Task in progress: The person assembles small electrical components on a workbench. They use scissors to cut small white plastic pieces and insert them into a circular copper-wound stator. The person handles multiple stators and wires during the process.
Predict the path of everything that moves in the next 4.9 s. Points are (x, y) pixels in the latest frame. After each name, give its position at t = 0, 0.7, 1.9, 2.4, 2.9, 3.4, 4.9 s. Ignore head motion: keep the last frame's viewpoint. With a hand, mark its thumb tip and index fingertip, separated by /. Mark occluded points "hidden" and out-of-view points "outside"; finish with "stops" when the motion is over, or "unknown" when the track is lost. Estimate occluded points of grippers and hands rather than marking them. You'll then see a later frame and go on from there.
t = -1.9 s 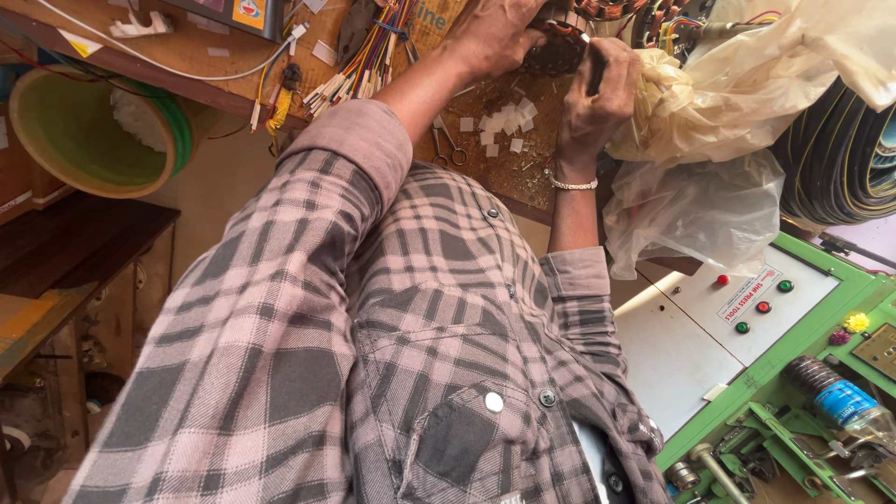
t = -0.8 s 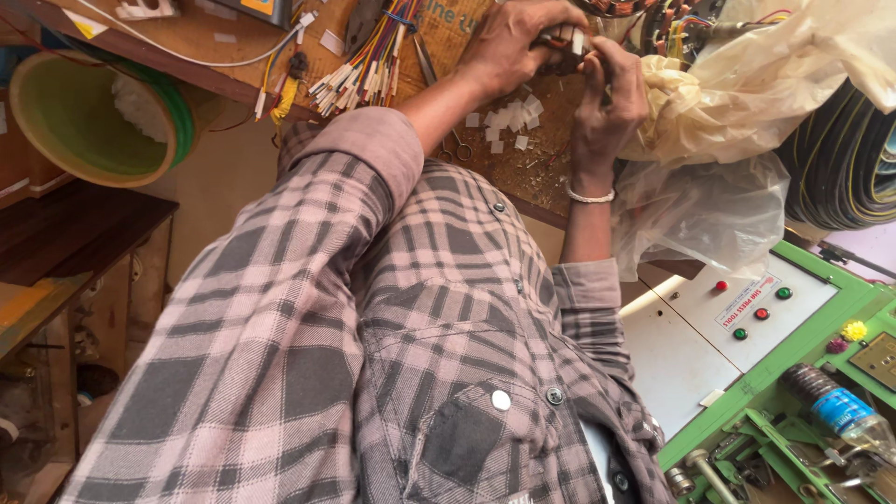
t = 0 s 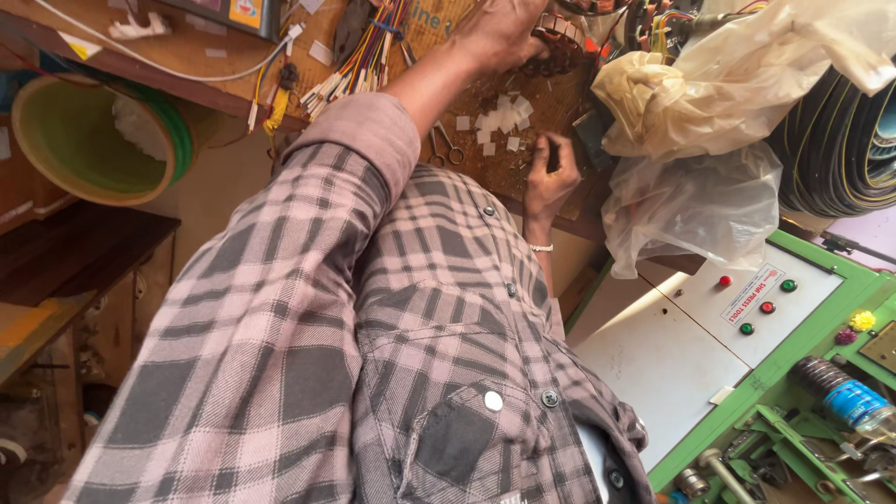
right hand: (541, 138)/(541, 137) (523, 93)/(533, 94) outside outside (585, 127)/(585, 123) (558, 101)/(577, 90) (667, 34)/(687, 18)

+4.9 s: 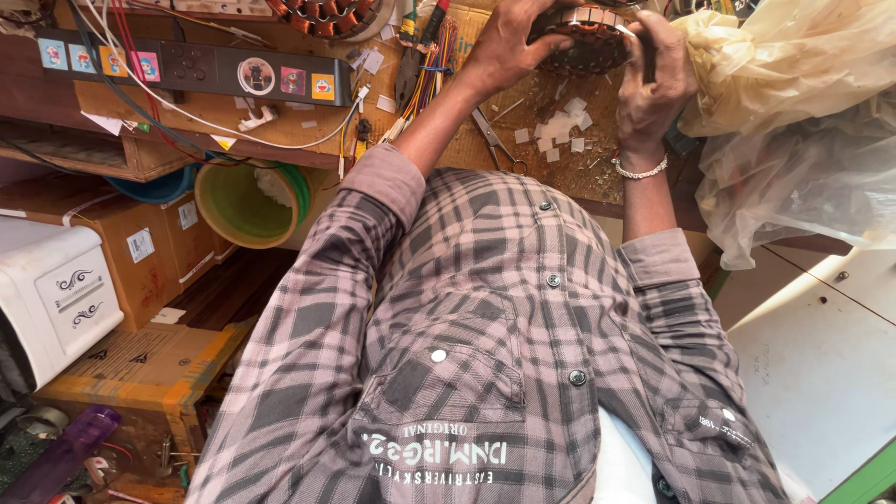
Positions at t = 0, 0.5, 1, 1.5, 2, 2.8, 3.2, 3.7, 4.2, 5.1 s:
copper-wound stator: (587, 39) (578, 38) (570, 39) (571, 41) (578, 44) (580, 29) (587, 23) (567, 47) (563, 54) (567, 65)
small white plastic piece: (624, 29) (604, 25) (580, 28) (584, 40) (575, 41) (574, 36) (575, 33) (566, 45) (566, 60) hidden
right hand: (631, 33)/(643, 16) (619, 26)/(619, 22) (599, 31)/(589, 27) (595, 44)/(597, 40) (590, 45)/(590, 47) (590, 42)/(586, 42) (583, 41)/(584, 41) (572, 46)/(574, 42) (568, 59)/(584, 43) (563, 79)/(580, 46)

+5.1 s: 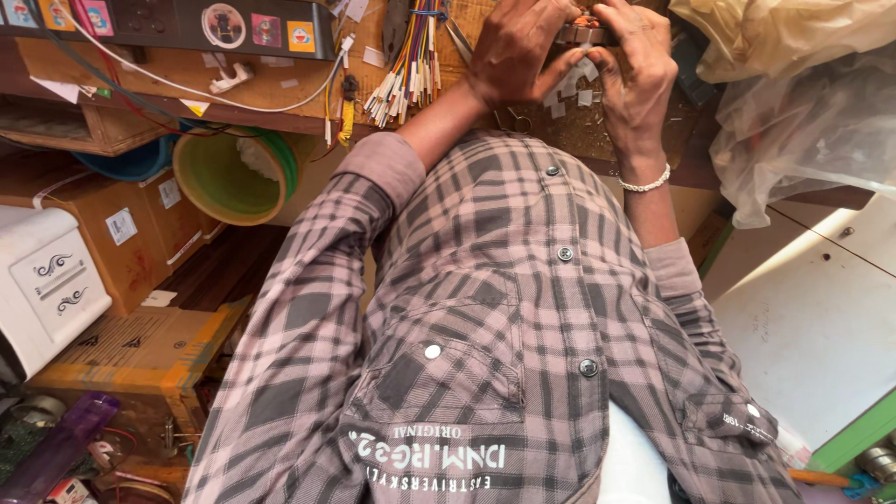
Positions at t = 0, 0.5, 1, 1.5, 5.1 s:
copper-wound stator: (581, 28) (579, 29) (604, 26) (598, 19) outside
left hand: (580, 52)/(570, 15) (579, 46)/(568, 7) (575, 44)/(593, 10) (555, 46)/outside (53, 488)/outside
right hand: (580, 47)/(600, 6) (579, 40)/(596, 10) (599, 28)/outside (607, 29)/outside (577, 152)/(577, 138)

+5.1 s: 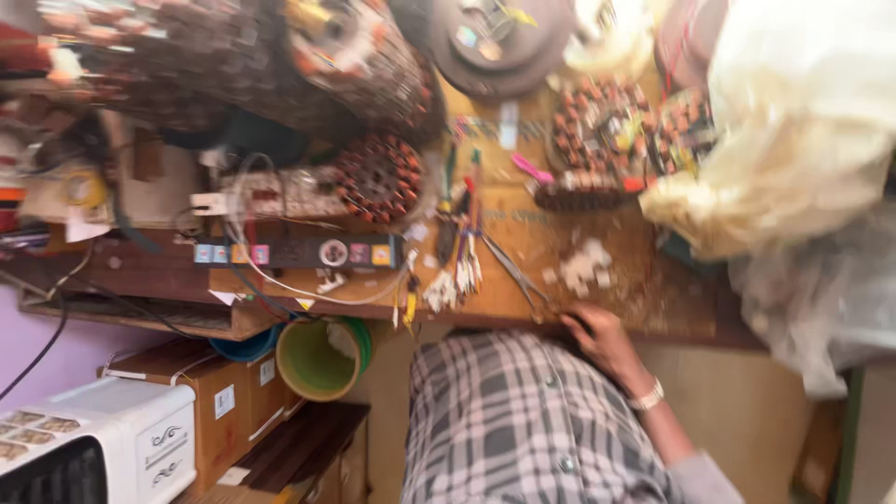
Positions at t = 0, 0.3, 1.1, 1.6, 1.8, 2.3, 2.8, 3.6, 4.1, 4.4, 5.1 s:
metal scissors: (521, 277) (521, 277) (547, 330) (678, 336) (665, 332) (633, 293) (634, 291) (564, 257) (536, 257) stops
small white plastic piece: hidden hidden hidden hidden hidden (542, 289) (568, 295) (517, 215) (501, 197) (499, 196) (494, 201)
left hand: outside (218, 419)/(211, 413) (526, 288)/(531, 266) (510, 335)/(518, 308) (509, 340)/(521, 333) (537, 291)/(542, 286) (558, 300)/(562, 300) (511, 211)/(517, 208) (496, 191)/(501, 191) (493, 190)/(498, 190) (488, 193)/(493, 192)
right hand: (560, 316)/(560, 305) (525, 326)/(530, 312) (560, 364)/(568, 319) (656, 368)/(663, 352) (642, 362)/(649, 345) (587, 337)/(594, 319) (573, 304)/(589, 289) (540, 323)/(535, 293) (522, 326)/(518, 309) (524, 326)/(519, 312) (523, 325)/(522, 319)

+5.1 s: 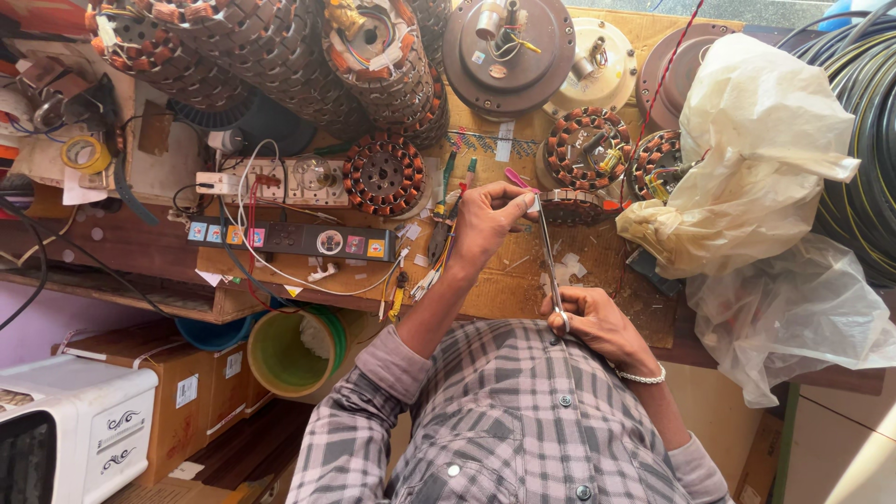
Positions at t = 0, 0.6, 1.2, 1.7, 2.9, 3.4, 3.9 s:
metal scissors: (550, 266) (557, 261) (550, 263) (549, 270) (552, 267) (620, 296) hidden
small white plastic piece: (533, 203) (518, 189) (531, 207) (531, 211) (533, 211) (523, 226) (565, 267)
left hand: (529, 195)/(532, 195) (513, 189)/(515, 188) (523, 205)/(529, 198) (525, 208)/(529, 203) (529, 203)/(532, 200) (515, 224)/(520, 216) (554, 266)/(555, 262)
right hand: (549, 322)/(547, 317) (550, 314)/(549, 314) (543, 325)/(533, 297) (543, 329)/(538, 315) (548, 326)/(546, 322) (614, 329)/(630, 317) (574, 276)/(573, 260)

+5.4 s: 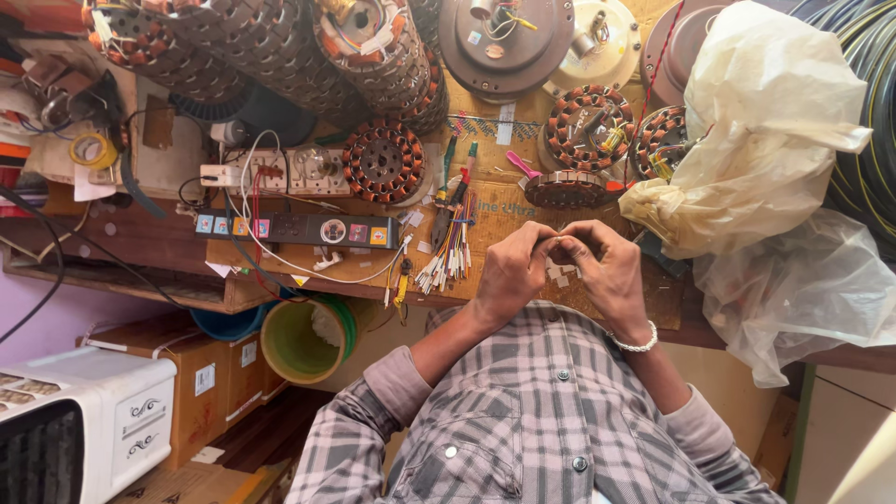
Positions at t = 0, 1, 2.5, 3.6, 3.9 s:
small white plastic piece: (559, 241) (553, 244) (560, 241) (590, 233) (599, 181)
left hand: (553, 239)/(552, 234) (547, 247)/(549, 241) (556, 244)/(554, 238) (581, 253)/(583, 220) (567, 202)/(571, 166)
right hand: (564, 238)/(562, 236) (558, 249)/(559, 239) (566, 242)/(565, 239) (599, 233)/(601, 230) (603, 185)/(609, 183)

